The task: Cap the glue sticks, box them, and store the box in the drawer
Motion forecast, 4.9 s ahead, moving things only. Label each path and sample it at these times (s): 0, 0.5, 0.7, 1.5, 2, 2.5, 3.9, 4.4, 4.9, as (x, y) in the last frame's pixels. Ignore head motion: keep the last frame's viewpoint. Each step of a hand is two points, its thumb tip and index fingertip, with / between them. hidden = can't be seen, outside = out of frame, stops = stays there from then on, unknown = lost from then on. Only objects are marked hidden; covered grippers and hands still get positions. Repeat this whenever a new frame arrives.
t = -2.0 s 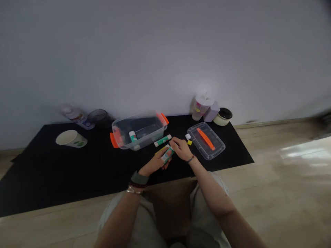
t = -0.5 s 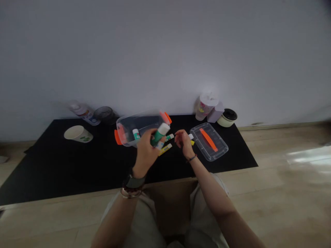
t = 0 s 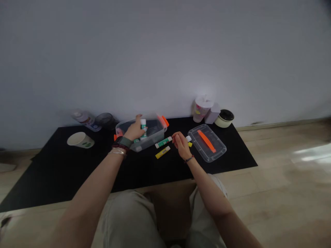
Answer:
green and white glue stick: (143, 128) (141, 134) (141, 136) (138, 137) stops
green and white glue stick: (163, 142) (163, 142) (163, 142) (165, 141) (165, 141) hidden (168, 147) (167, 148) (171, 151)
white glue stick cap: (188, 138) (188, 138) (188, 138) (188, 138) (188, 138) (188, 138) (174, 136) (173, 140) hidden
left hand: (146, 128)/(141, 118) (140, 139)/(140, 133) (140, 140)/(139, 133) (162, 145)/(165, 140) (163, 145)/(163, 140) unknown

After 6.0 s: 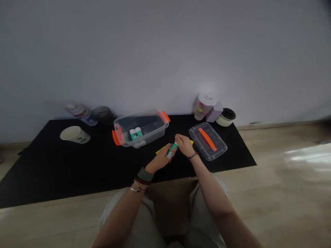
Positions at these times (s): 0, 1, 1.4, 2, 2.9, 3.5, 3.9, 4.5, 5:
green and white glue stick: (173, 149) (171, 152) (172, 151) (159, 140) (145, 128) (145, 131) stops
yellow glue stick: (162, 149) (162, 149) (162, 149) (162, 149) (162, 149) (166, 147) (167, 148) (170, 146) (169, 145)
yellow glue stick cap: (192, 142) (192, 142) (192, 142) (192, 142) (192, 142) hidden hidden (182, 138) (174, 138)
right hand: (176, 137)/(178, 144) (172, 138)/(177, 145) (173, 139)/(176, 146) (184, 129)/(176, 135) (181, 130)/(175, 137) (185, 128)/(183, 135) (189, 141)/(191, 139) (181, 138)/(182, 137) (173, 139)/(174, 137)

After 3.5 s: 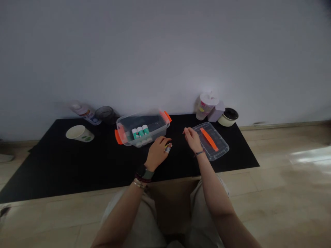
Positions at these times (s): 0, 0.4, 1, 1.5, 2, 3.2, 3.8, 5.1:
yellow glue stick cap: hidden hidden (184, 138) (174, 138) (174, 143) hidden hidden hidden
left hand: (170, 144)/(172, 141) (166, 149)/(165, 145) (173, 147)/(171, 145) (173, 144)/(173, 148) (174, 145)/(176, 150) (175, 150)/(175, 150) (175, 149)/(176, 148) unknown
right hand: (186, 128)/(184, 135) (191, 141)/(193, 139) (183, 138)/(184, 137) (174, 139)/(175, 137) (175, 135)/(176, 140) (174, 138)/(175, 142) (174, 138)/(174, 142) (173, 137)/(173, 138)

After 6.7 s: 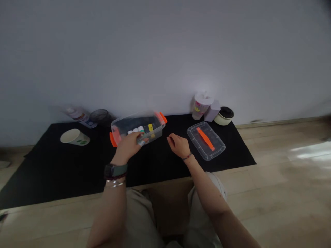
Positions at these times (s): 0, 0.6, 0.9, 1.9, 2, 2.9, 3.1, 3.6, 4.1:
clear plastic box with orange latches: (138, 130) (150, 134) (166, 138) (167, 141) stops
clear lid with orange handle: (206, 140) (206, 140) (206, 140) (207, 140) (207, 139) (197, 126) (180, 128) (165, 137) (165, 138)
left hand: (144, 139)/(143, 133) (142, 148)/(151, 144) (154, 154)/(165, 151) (141, 141)/(143, 137) (141, 140)/(144, 136) (142, 137)/(145, 134) (142, 137)/(146, 134) (137, 135)/(146, 134) (143, 137)/(145, 134)
right hand: (167, 138)/(168, 141) (185, 127)/(184, 131) (189, 128)/(189, 132) (201, 138)/(205, 133) (202, 139)/(206, 134) (197, 133)/(199, 127) (184, 134)/(184, 128) (168, 140)/(167, 134) (161, 135)/(164, 126)

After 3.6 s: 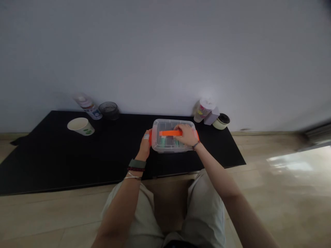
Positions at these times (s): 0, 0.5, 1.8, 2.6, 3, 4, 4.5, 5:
left hand: (148, 130)/(155, 130) (153, 132)/(154, 130) (154, 134)/(154, 130) (157, 136)/(150, 126) (158, 136)/(152, 125) (158, 134)/(152, 124) (150, 139)/(146, 132) (165, 183)/(165, 172)
right hand: (176, 136)/(175, 132) (171, 132)/(172, 124) (185, 126)/(188, 118) (192, 134)/(196, 128) (192, 133)/(196, 127) (192, 133)/(192, 126) (194, 169)/(190, 173) unknown

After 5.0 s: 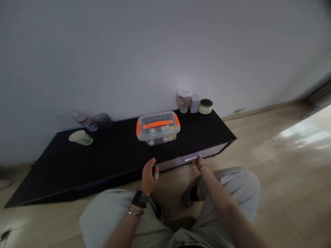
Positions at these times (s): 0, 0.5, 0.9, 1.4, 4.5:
clear plastic box with orange latches: (158, 130) (158, 130) (158, 130) (158, 130) (180, 173)
clear lid with orange handle: (158, 124) (158, 124) (158, 124) (158, 124) (180, 172)
white drawer: (190, 160) (194, 163) (197, 169) (195, 172) (202, 185)
left hand: (157, 168)/(156, 159) (179, 173)/(184, 165) (177, 174)/(178, 171) (173, 179)/(177, 178) (173, 201)/(174, 195)

